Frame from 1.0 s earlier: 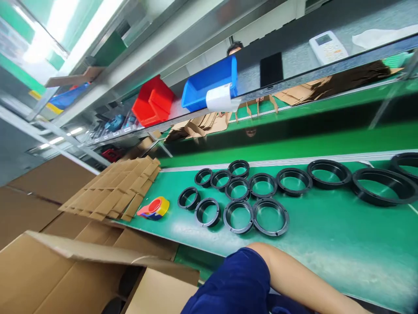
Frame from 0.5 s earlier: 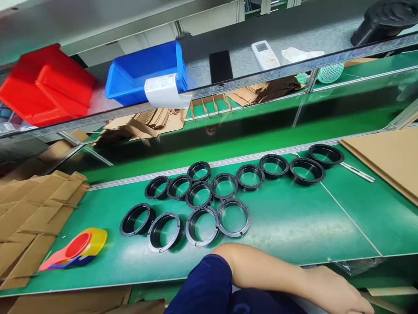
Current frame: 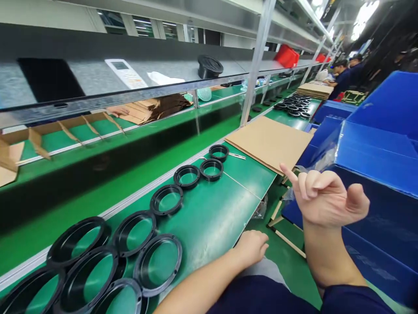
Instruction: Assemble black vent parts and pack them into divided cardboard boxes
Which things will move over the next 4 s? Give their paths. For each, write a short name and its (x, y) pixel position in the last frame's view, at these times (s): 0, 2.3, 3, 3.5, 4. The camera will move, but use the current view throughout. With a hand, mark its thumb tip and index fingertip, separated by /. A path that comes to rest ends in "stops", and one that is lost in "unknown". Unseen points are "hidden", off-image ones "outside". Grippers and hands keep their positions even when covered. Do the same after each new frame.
left hand: (268, 249)/(265, 248) (256, 245)/(260, 237) (258, 246)/(261, 238) (271, 232)/(267, 230) (339, 297)/(319, 238)

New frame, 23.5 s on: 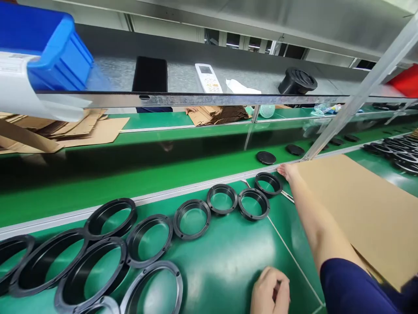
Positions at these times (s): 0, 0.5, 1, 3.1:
black round louvered vent: (265, 158) (268, 151) (298, 251) (262, 286)
left hand: (286, 284)/(289, 290) (288, 288)/(290, 294) (287, 294)/(277, 244) (237, 234)/(265, 245)
right hand: (280, 163)/(280, 163) (268, 153)/(275, 155) (301, 270)/(300, 261) (310, 292)/(277, 247)

